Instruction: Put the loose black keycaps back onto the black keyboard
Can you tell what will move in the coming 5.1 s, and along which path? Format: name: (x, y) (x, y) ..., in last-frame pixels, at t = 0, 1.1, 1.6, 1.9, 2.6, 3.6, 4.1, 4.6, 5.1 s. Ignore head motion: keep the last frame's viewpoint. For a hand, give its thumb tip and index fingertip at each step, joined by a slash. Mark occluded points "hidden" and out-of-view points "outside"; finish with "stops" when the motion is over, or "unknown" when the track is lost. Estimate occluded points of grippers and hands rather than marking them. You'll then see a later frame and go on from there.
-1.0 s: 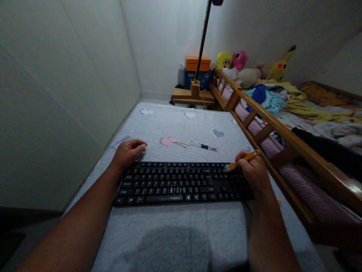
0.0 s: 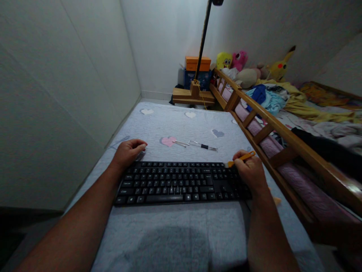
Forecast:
small orange cleaning brush: (240, 159) (234, 159) (226, 162) (233, 161) (218, 163) (211, 165) (210, 165) (206, 164) (192, 158)
left hand: (147, 146)/(147, 146) (147, 147)/(146, 147) (146, 147)/(146, 147) (147, 146)/(147, 147) (146, 146)/(146, 147) (146, 146)/(146, 147) (148, 147)/(149, 147) (158, 153)/(158, 154) (147, 147)/(146, 148)
right hand: (237, 160)/(235, 164) (230, 159)/(230, 165) (222, 161)/(223, 168) (228, 160)/(228, 166) (214, 164)/(214, 169) (206, 165)/(206, 170) (205, 166)/(202, 167) (205, 164)/(203, 165) (192, 158)/(190, 157)

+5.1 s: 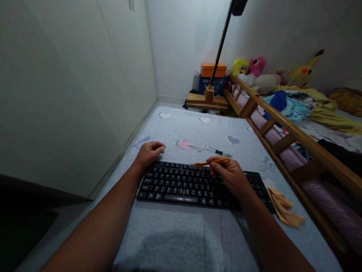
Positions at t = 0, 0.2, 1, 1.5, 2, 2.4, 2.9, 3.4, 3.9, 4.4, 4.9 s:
small orange cleaning brush: (209, 163) (203, 154) (202, 153) (196, 154) (206, 154) (209, 150) (197, 155) (206, 156) (211, 152) (194, 163) (201, 164)
left hand: (166, 149)/(165, 150) (164, 146)/(164, 148) (161, 143)/(161, 145) stops
right hand: (210, 163)/(207, 162) (201, 154)/(200, 154) (200, 150)/(201, 155) (194, 151)/(195, 155) (204, 152)/(204, 156) (207, 147)/(207, 151) (194, 152)/(195, 156) (204, 153)/(204, 157) (209, 149)/(209, 152) (195, 164)/(192, 164) (201, 164)/(198, 166)

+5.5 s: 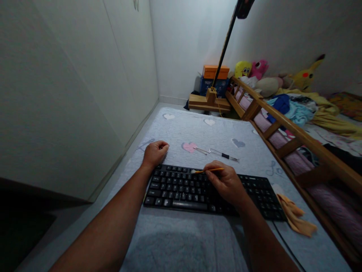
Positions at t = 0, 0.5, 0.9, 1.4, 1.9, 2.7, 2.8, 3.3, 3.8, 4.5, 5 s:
small orange cleaning brush: (208, 171) (217, 171) (225, 168) (208, 170) (216, 172) (185, 155) (181, 155) (174, 157) (185, 157) (174, 154) (181, 155)
left hand: (169, 146)/(169, 148) (168, 147)/(168, 148) (168, 147)/(168, 148) (169, 146)/(169, 148) (169, 146)/(169, 148) (162, 146)/(163, 148) stops
right hand: (208, 172)/(204, 174) (217, 170)/(214, 173) (224, 166)/(222, 169) (209, 172)/(203, 172) (217, 172)/(213, 174) (184, 155)/(183, 156) (180, 155)/(179, 156) (173, 157)/(170, 158) (183, 157)/(182, 160) (173, 153)/(172, 157) (179, 153)/(179, 158)

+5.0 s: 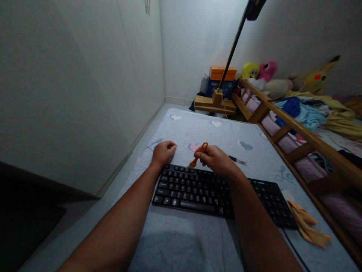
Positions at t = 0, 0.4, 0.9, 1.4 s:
small orange cleaning brush: (198, 156) (202, 153) (190, 153) (199, 156)
right hand: (195, 154)/(196, 159) (199, 150)/(198, 155) (189, 152)/(187, 156) (197, 155)/(197, 160)

